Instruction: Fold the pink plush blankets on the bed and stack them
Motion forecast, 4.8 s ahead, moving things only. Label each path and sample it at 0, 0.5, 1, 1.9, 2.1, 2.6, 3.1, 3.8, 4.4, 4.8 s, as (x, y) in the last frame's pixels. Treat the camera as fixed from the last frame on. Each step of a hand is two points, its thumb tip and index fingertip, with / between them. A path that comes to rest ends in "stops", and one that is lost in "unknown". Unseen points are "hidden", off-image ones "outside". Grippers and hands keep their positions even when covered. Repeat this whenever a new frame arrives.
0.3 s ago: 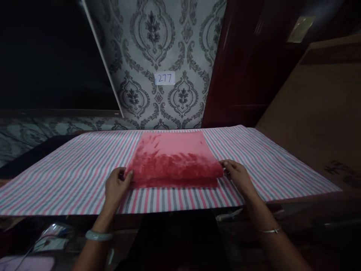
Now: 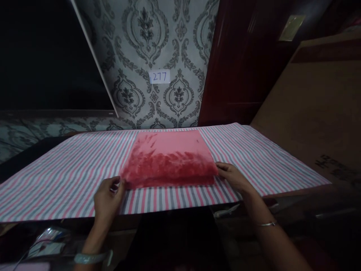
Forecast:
left hand: (125, 181)/(121, 180) (120, 177)/(119, 177) (126, 179)/(123, 179) (127, 175)/(125, 180) (125, 176)/(123, 180) (164, 130)/(164, 125) (165, 136)/(161, 137) (152, 135)/(151, 138) (150, 135)/(148, 137) (177, 170)/(179, 157)
right hand: (212, 170)/(211, 172) (216, 168)/(215, 169) (215, 169)/(216, 170) (212, 167)/(214, 172) (214, 169)/(215, 172) (176, 128)/(176, 125) (171, 137)/(174, 137) (183, 135)/(185, 137) (186, 134)/(187, 136) (174, 144)/(168, 140)

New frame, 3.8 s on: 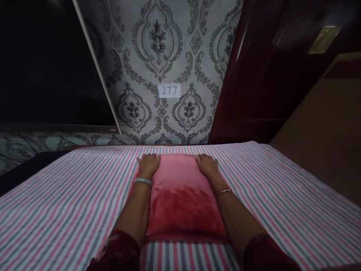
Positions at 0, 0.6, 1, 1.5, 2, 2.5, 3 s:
left hand: (159, 155)/(156, 157) (156, 155)/(153, 156) (191, 215)/(194, 193) (191, 244)/(197, 214) (186, 234)/(194, 221) (167, 174)/(170, 164) (164, 166)/(165, 157)
right hand: (195, 156)/(196, 158) (198, 156)/(199, 156) (186, 172)/(178, 164) (173, 169)/(169, 160) (174, 170)/(173, 160) (152, 240)/(142, 214) (152, 233)/(142, 207)

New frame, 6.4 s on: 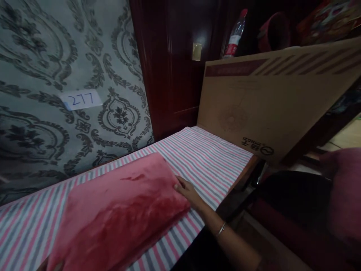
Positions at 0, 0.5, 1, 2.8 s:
pink plush blanket: (121, 209) (128, 191) (128, 215) outside
right hand: (174, 186)/(168, 178) (173, 186)/(169, 175) (174, 187)/(171, 178) outside

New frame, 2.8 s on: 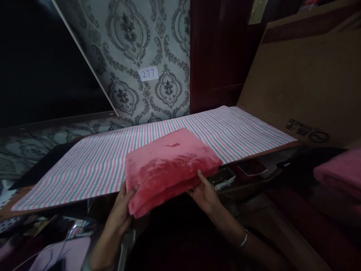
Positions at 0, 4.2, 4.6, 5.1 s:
left hand: (142, 184)/(137, 173) outside outside outside

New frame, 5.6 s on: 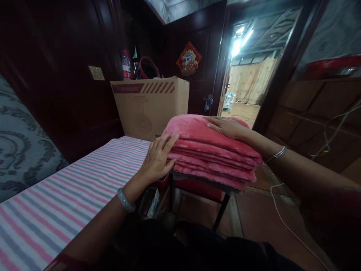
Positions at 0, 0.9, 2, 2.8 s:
left hand: (176, 157)/(179, 134) (172, 156)/(181, 143) (170, 154)/(179, 141) (171, 155)/(174, 135)
right hand: (206, 125)/(200, 117) (204, 132)/(198, 121) (204, 135)/(196, 121) (195, 148)/(182, 133)

